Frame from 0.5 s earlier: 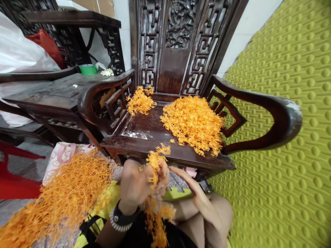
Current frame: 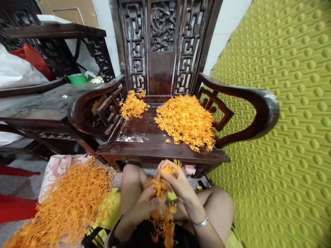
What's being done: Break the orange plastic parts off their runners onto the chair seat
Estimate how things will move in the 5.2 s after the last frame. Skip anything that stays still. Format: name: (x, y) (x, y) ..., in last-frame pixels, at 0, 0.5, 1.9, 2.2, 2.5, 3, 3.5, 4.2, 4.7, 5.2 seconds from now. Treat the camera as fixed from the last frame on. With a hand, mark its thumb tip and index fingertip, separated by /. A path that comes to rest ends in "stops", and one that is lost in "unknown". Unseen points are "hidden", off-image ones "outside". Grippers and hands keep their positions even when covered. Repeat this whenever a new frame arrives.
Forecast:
bunch of orange plastic runners with parts: (162, 198) (164, 188) (186, 207) (169, 209) (129, 227) (128, 222) (132, 213) (136, 203) (138, 204) (142, 213)
handful of orange plastic parts: hidden hidden hidden hidden hidden (182, 181) (198, 117) hidden hidden hidden
left hand: (159, 200)/(169, 188) (169, 201)/(172, 185) (187, 226)/(185, 209) (169, 207)/(166, 210) (140, 206)/(140, 221) (139, 187)/(137, 204) unknown
right hand: (162, 173)/(162, 175) (179, 161)/(181, 159) unknown

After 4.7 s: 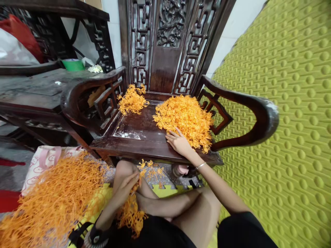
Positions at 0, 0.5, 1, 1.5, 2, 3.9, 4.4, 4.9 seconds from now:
bunch of orange plastic runners with parts: (132, 201) (136, 211) (107, 190) (97, 203) (95, 240) hidden (123, 196) (124, 201)
left hand: (139, 175)/(141, 180) (145, 178)/(146, 183) (136, 218)/(131, 223) outside (108, 198)/(101, 212) unknown
right hand: (167, 141)/(164, 138) (148, 186)/(140, 161) (154, 218)/(155, 225) outside (230, 127)/(225, 137) (198, 123)/(202, 131) (180, 126)/(182, 121) (180, 128)/(180, 125)

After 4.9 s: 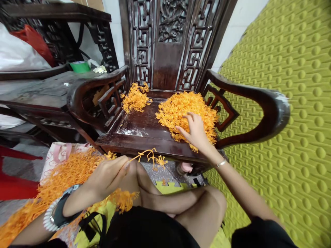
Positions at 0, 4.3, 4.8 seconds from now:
bunch of orange plastic runners with parts: (122, 192) (139, 194) (143, 195)
left hand: (127, 164)/(122, 173) (129, 169)/(133, 169) (132, 170)/(136, 170)

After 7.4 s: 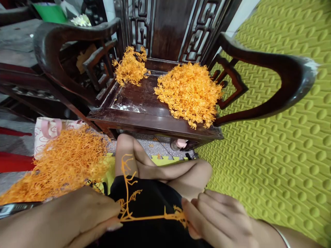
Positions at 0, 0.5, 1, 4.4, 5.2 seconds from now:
bunch of orange plastic runners with parts: (126, 210) (128, 200) (129, 193) (136, 176) (173, 164)
handful of orange plastic parts: hidden hidden (242, 149) (306, 180) (192, 149)

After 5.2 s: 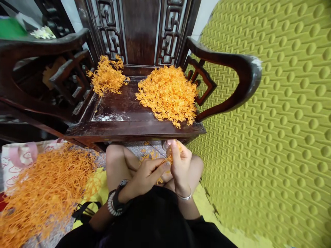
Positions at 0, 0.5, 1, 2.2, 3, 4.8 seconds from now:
bunch of orange plastic runners with parts: (159, 169) (173, 189) (148, 182) (119, 170) (128, 163) (150, 192)
handful of orange plastic parts: (175, 150) (224, 160) (208, 126) hidden hidden hidden
handful of orange plastic parts: hidden hidden hidden hidden (165, 154) (230, 135)
left hand: (169, 166)/(160, 175) (176, 181)/(162, 195) (142, 165)/(136, 184) (114, 158)/(111, 173) (122, 159)/(121, 172) (135, 173)/(131, 191)
right hand: (174, 143)/(174, 158) (242, 145)/(219, 163) (203, 99)/(205, 112) (174, 137)/(172, 136) (165, 150)/(164, 152) (248, 121)/(225, 140)

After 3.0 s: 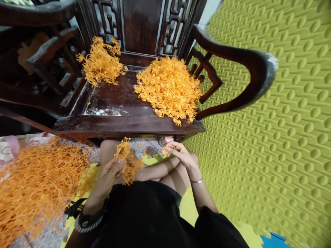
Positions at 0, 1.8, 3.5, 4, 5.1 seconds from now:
bunch of orange plastic runners with parts: (127, 163) (152, 195) (130, 186) (105, 176) outside
handful of orange plastic parts: (165, 152) (243, 139) (195, 78) (198, 84) hidden
left hand: (121, 159)/(119, 171) (137, 176)/(131, 193) (119, 156)/(121, 171) (94, 155)/(94, 164) outside
right hand: (166, 148)/(164, 149) (267, 126)/(236, 144) (191, 80)/(192, 79) (201, 84)/(195, 82) (151, 125)/(142, 126)

